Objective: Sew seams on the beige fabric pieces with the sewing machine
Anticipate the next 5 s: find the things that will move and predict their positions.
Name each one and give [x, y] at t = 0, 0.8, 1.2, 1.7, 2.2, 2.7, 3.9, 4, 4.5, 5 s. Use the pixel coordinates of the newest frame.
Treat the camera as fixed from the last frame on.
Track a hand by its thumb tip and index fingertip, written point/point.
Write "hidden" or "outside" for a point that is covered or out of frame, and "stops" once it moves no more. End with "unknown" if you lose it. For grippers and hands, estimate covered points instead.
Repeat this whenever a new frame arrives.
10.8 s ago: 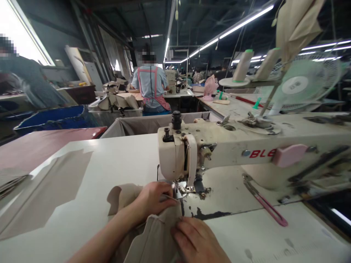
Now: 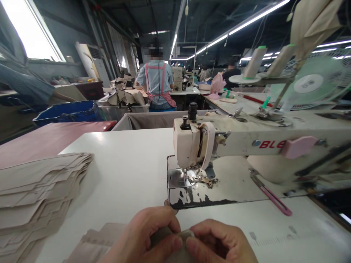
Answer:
beige fabric panel: [140, 248] [154, 229] [153, 208] [154, 198] [150, 198] [141, 205] [148, 200] stops
left hand: [176, 238]/[172, 245] [184, 201]/[179, 205] [180, 182]/[183, 180] unknown

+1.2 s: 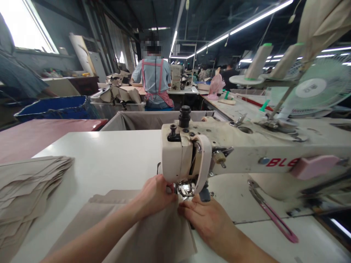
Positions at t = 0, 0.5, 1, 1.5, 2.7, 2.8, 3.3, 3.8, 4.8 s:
beige fabric panel: [134, 232] [135, 222] [131, 221] [118, 230] [125, 228] [126, 228] [126, 228] [125, 228] [128, 194]
right hand: [185, 216]/[178, 215] [186, 206]/[176, 205] [187, 205]/[176, 206] [181, 230]/[184, 210] [179, 242]/[172, 243] [179, 244]/[172, 245] [182, 247]/[177, 252] [190, 256]/[179, 240] [184, 216]/[174, 208]

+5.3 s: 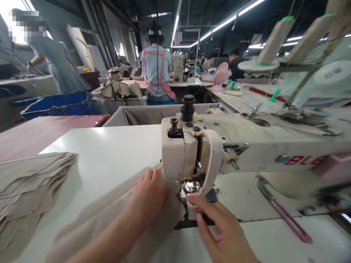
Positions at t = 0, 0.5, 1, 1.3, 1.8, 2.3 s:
beige fabric panel: [129, 219] [146, 232] [148, 230] [147, 228] [151, 228] [153, 227]
left hand: [165, 191]/[163, 182] [174, 206]/[180, 203] [186, 203]/[194, 207] [184, 205]/[193, 211] [187, 201]/[191, 204] [186, 199]/[188, 198]
right hand: [199, 216]/[188, 200] [187, 216]/[183, 207] [192, 213]/[183, 208] [192, 205]/[182, 207] [189, 203]/[183, 206] [187, 209]/[183, 207]

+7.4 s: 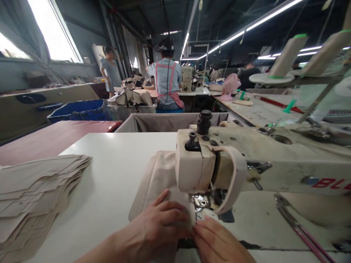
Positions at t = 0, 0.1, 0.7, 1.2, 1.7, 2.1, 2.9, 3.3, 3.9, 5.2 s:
beige fabric panel: [162, 196] [163, 192] [161, 176] [145, 223] [143, 223] [143, 223] [143, 214] [142, 212] [141, 215] [142, 199]
left hand: [179, 240]/[192, 238] [179, 228]/[193, 226] [170, 188]/[173, 190] [170, 257]/[192, 239] [193, 216]/[193, 218] [187, 204]/[187, 210] [183, 199]/[186, 206] [191, 229]/[188, 221] [196, 244]/[200, 241] [188, 212]/[194, 218]
right hand: [205, 242]/[192, 237] [206, 240]/[191, 227] outside/[197, 229] outside/[189, 230] [193, 238]/[190, 224] [202, 244]/[190, 214] [200, 236]/[187, 221] [205, 241]/[194, 232] outside/[190, 243] [219, 241]/[197, 216]

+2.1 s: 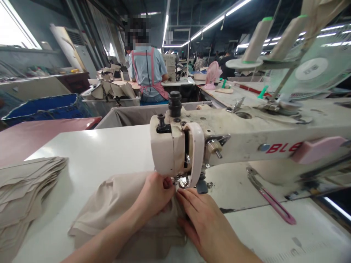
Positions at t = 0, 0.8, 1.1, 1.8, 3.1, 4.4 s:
beige fabric panel: [129, 212] [129, 204] [127, 202] [126, 205] [127, 190] [123, 191]
left hand: [172, 188]/[172, 193] [169, 184]/[171, 190] [176, 208]/[173, 202] [180, 219]/[184, 217] [173, 194]/[178, 199] [168, 187]/[174, 192]
right hand: [186, 218]/[175, 196] [184, 212]/[173, 202] [189, 216]/[178, 210] [194, 237]/[175, 220] [201, 213]/[181, 196] [203, 202]/[189, 198]

